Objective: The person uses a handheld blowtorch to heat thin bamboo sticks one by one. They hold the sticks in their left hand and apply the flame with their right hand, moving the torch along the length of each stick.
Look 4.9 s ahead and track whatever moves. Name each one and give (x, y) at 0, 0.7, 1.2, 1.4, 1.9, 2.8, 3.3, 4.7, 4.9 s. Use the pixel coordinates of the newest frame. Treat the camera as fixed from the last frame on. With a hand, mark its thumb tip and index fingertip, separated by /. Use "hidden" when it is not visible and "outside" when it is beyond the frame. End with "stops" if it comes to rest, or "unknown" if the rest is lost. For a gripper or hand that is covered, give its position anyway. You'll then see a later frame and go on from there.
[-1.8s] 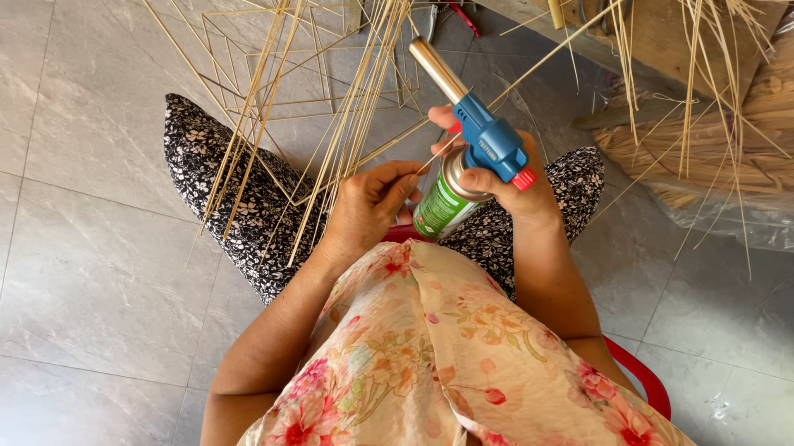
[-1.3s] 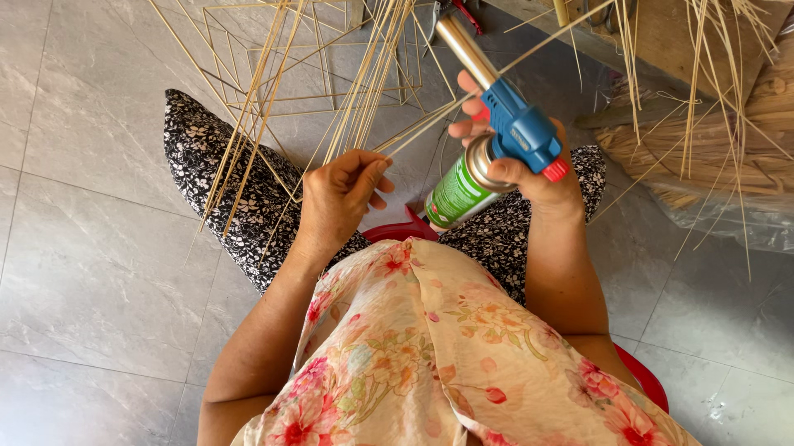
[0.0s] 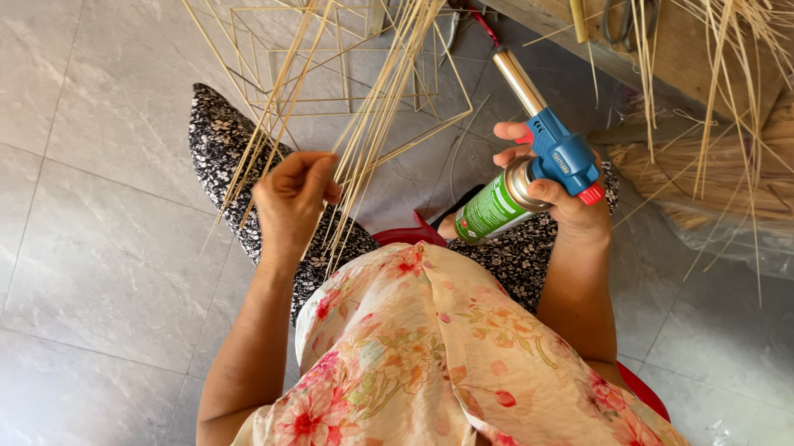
blue blowtorch with green gas canister: (531, 177) (521, 186) (532, 195) (537, 202) (537, 201) (614, 179) (668, 157) (655, 166) (646, 175)
thin bamboo stick: (376, 81) (273, 98) hidden hidden hidden hidden hidden hidden hidden
thin bamboo stick: hidden hidden hidden hidden (382, 66) (491, 97) (500, 107) stops
left hand: (326, 159)/(334, 159) (225, 215)/(229, 215) (326, 127)/(327, 121) (367, 101)/(357, 95) (352, 99)/(351, 101) (352, 201)/(359, 192) (340, 213)/(346, 201) stops
right hand: (532, 187)/(521, 128) (521, 199)/(508, 142) (529, 205)/(522, 152) (533, 214)/(527, 162) (531, 211)/(522, 161) (621, 182)/(614, 130) (684, 155)/(679, 108) (665, 165)/(657, 126) (656, 177)/(647, 128)

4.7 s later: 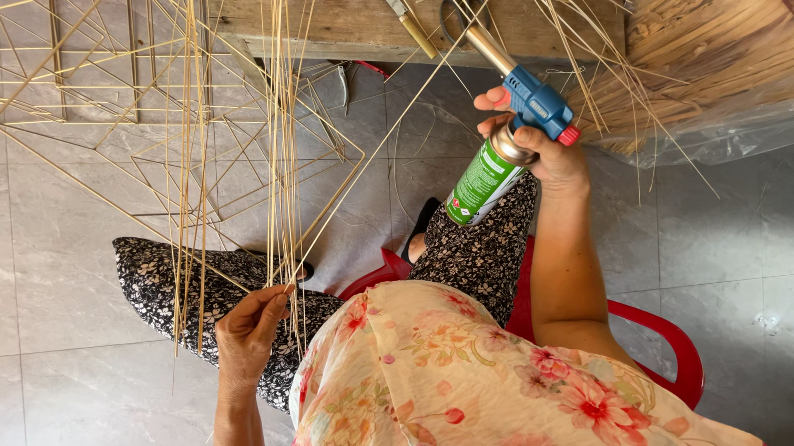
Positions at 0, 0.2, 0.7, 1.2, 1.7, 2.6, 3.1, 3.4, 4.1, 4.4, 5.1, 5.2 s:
blue blowtorch with green gas canister: (515, 138) (511, 149) (492, 167) (475, 187) (457, 200) (420, 228) (415, 228) (427, 198) (386, 196) (403, 225) (413, 201) (415, 196)
thin bamboo stick: (382, 144) (382, 142) (378, 141) (370, 143) (364, 145) (345, 140) (339, 137) (340, 132) (348, 149) (305, 145) (319, 139) (320, 138)
left hand: (283, 300)/(284, 287) (283, 298)/(284, 285) (283, 294)/(286, 281) (285, 287)/(288, 274) (286, 280)/(288, 267) (289, 251)/(293, 242) (289, 245)/(292, 235) (291, 244)/(296, 234) (298, 260)/(303, 250) (277, 245)/(281, 235) (287, 245)/(293, 233) (288, 245)/(294, 233)
right hand: (518, 135)/(500, 102) (516, 149)/(494, 107) (495, 173)/(469, 130) (475, 197)/(448, 153) (459, 213)/(430, 171) (423, 247)/(391, 205) (416, 246)/(387, 205) (433, 209)/(399, 163) (391, 212)/(356, 162) (409, 251)/(370, 199) (419, 217)/(388, 166) (422, 209)/(390, 159)

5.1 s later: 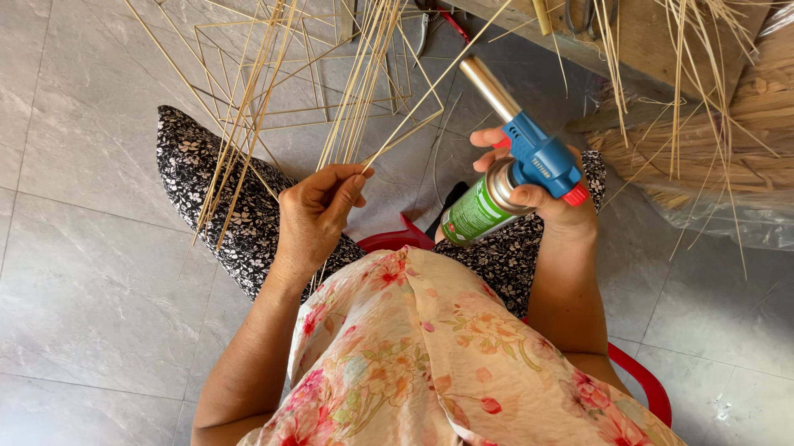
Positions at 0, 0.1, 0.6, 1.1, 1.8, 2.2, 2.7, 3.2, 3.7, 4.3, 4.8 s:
blue blowtorch with green gas canister: (511, 181) (516, 177) (459, 181) (482, 175) (499, 183) (482, 194) (500, 145) (496, 157) (482, 212) (488, 197) (508, 190)
thin bamboo stick: (435, 84) (436, 83) (481, 88) (409, 84) (420, 70) (445, 73) (486, 98) (450, 88) (419, 83) (415, 79) (253, 95)
left hand: (360, 179)/(368, 170) (360, 179)/(367, 170) (403, 175)/(412, 166) (357, 170)/(366, 166) (360, 162)/(368, 156) (382, 164)/(391, 157) (381, 181)/(388, 175) (381, 169)/(385, 162) (368, 159)/(373, 155) (352, 176)/(358, 168) (224, 193)/(229, 190)
right hand: (515, 198)/(497, 138) (523, 191)/(502, 131) (459, 200)/(438, 136) (483, 192)/(464, 124) (503, 204)/(482, 139) (487, 218)/(461, 157) (502, 162)/(489, 98) (497, 175)/(480, 105) (481, 239)/(456, 187) (491, 216)/(469, 161) (513, 202)/(495, 149)

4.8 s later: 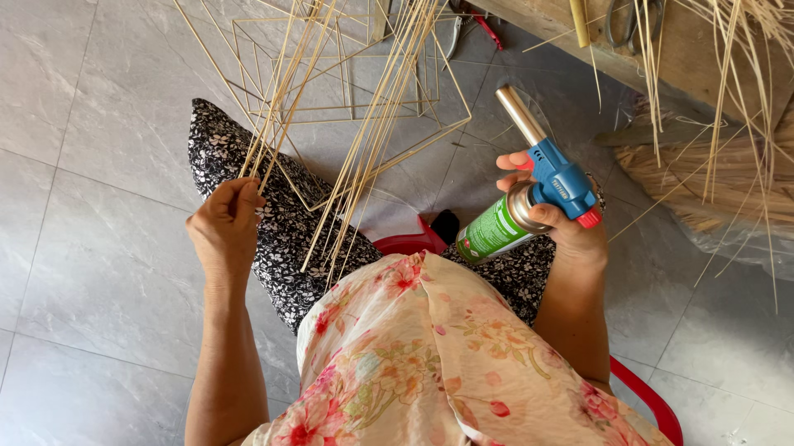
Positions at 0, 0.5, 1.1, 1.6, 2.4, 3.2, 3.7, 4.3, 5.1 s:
blue blowtorch with green gas canister: (532, 201) (559, 200) (557, 213) (552, 209) (581, 198) (661, 164) (653, 169) (598, 195) (577, 198)
thin bamboo stick: hidden hidden (383, 99) (384, 94) (414, 71) (510, 106) (503, 103) (493, 101) (487, 98)
left hand: (250, 183)/(255, 180) (222, 199)/(207, 192) (364, 98)/(378, 104) (376, 94)/(377, 98) (370, 148)/(376, 139) (355, 199)/(362, 187) (354, 196)/(361, 184) stops
right hand: (536, 213)/(521, 158) (566, 211)/(555, 154) (556, 223)/(545, 166) (553, 222)/(543, 169) (588, 207)/(581, 149) (675, 158)/(679, 112) (665, 168)/(666, 115) (597, 206)/(588, 149) (577, 211)/(563, 153)

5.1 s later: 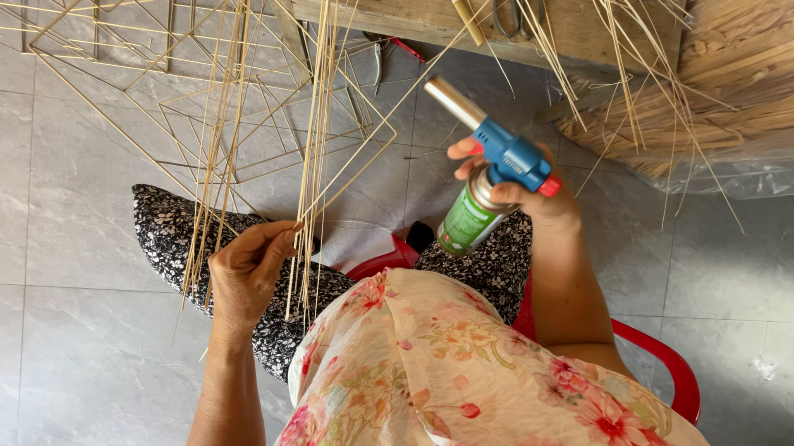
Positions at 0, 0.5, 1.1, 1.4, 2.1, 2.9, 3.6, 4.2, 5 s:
blue blowtorch with green gas canister: (494, 183) (533, 140) (479, 190) (461, 202) (445, 213) (450, 196) (438, 170) (441, 219) (438, 222)
thin bamboo stick: (391, 113) (398, 112) (390, 113) (384, 111) (382, 103) (357, 106) (394, 123) (362, 108) (373, 106)
left hand: (290, 234)/(293, 222) (288, 240)/(290, 227) (293, 227)/(297, 215) (296, 220)/(298, 210) (308, 200)/(310, 192) (320, 195)/(326, 181) (332, 213)/(337, 206) (318, 196)/(323, 189) (324, 197)/(330, 189)
right hand: (495, 196)/(470, 145) (538, 140)/(519, 92) (485, 205)/(456, 155) (463, 220)/(435, 173) (450, 236)/(419, 184) (460, 214)/(433, 155) (439, 183)/(416, 124) (441, 239)/(415, 191) (441, 244)/(415, 193)

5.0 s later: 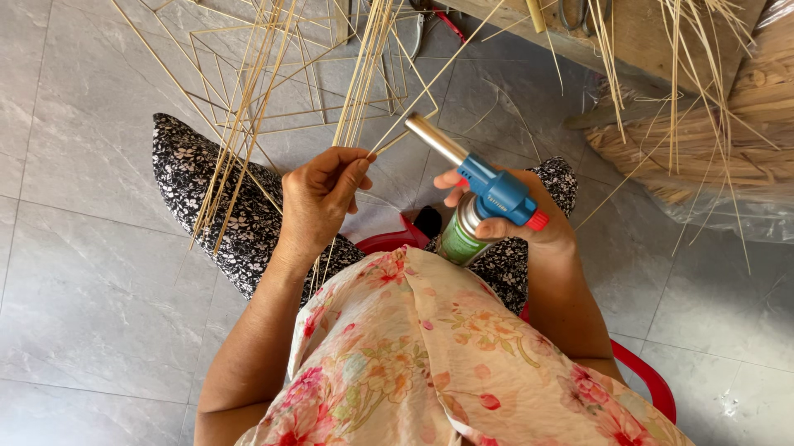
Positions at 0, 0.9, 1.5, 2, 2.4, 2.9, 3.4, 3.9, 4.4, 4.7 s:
blue blowtorch with green gas canister: (479, 211) (511, 144) (479, 211) (500, 183) (469, 173) (496, 163) (492, 202) (493, 193) (464, 181) (460, 171)
thin bamboo stick: (435, 78) (484, 100) (426, 77) (440, 72) (491, 78) (451, 71) (434, 65) (429, 66) (472, 80) (471, 80)
left hand: (364, 163)/(371, 156) (374, 185)/(381, 179) (364, 157)/(368, 150) (365, 159)/(372, 152) (402, 164)/(411, 156) (381, 146)/(380, 141) (377, 139)/(379, 133) (377, 140)/(380, 135) (406, 157)/(411, 148) (403, 158)/(407, 153)
right hand: (478, 233)/(460, 177) (515, 154)/(500, 84) (477, 236)/(454, 173) (504, 200)/(486, 139) (470, 190)/(452, 122) (495, 183)/(480, 114) (492, 221)/(475, 156) (493, 213)/(478, 150) (457, 202)/(443, 139) (456, 190)/(441, 126)

